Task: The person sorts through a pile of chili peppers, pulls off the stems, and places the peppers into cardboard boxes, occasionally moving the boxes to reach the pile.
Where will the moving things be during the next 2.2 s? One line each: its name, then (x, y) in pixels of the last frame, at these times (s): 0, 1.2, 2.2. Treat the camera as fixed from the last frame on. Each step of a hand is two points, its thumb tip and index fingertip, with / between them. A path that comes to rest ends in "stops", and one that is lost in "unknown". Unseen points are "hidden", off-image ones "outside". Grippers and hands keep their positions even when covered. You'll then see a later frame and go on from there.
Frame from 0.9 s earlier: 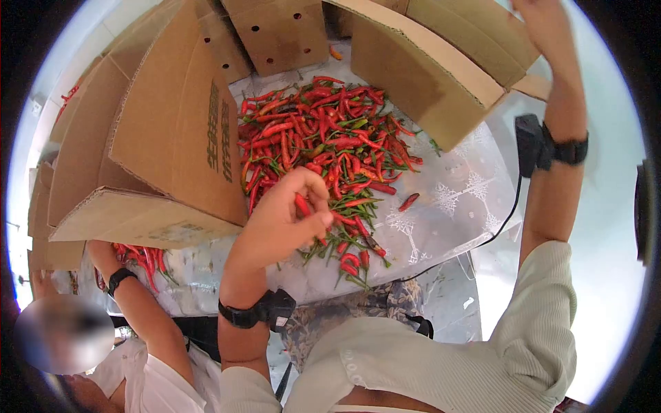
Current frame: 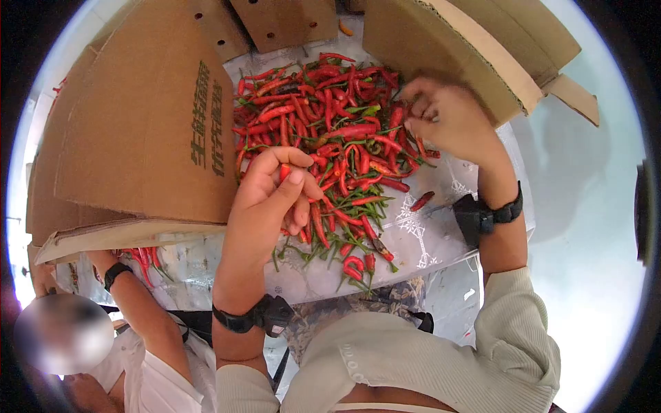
dark red chili pepper: (286, 178) (281, 164) (261, 161)
slim red chili pepper with green stem: hidden (350, 165) (301, 183)
left hand: (304, 171)/(305, 160) (301, 162)/(302, 160) (277, 151)/(283, 154)
right hand: (408, 122)/(411, 105) (356, 174)/(345, 161) (343, 184)/(344, 169)

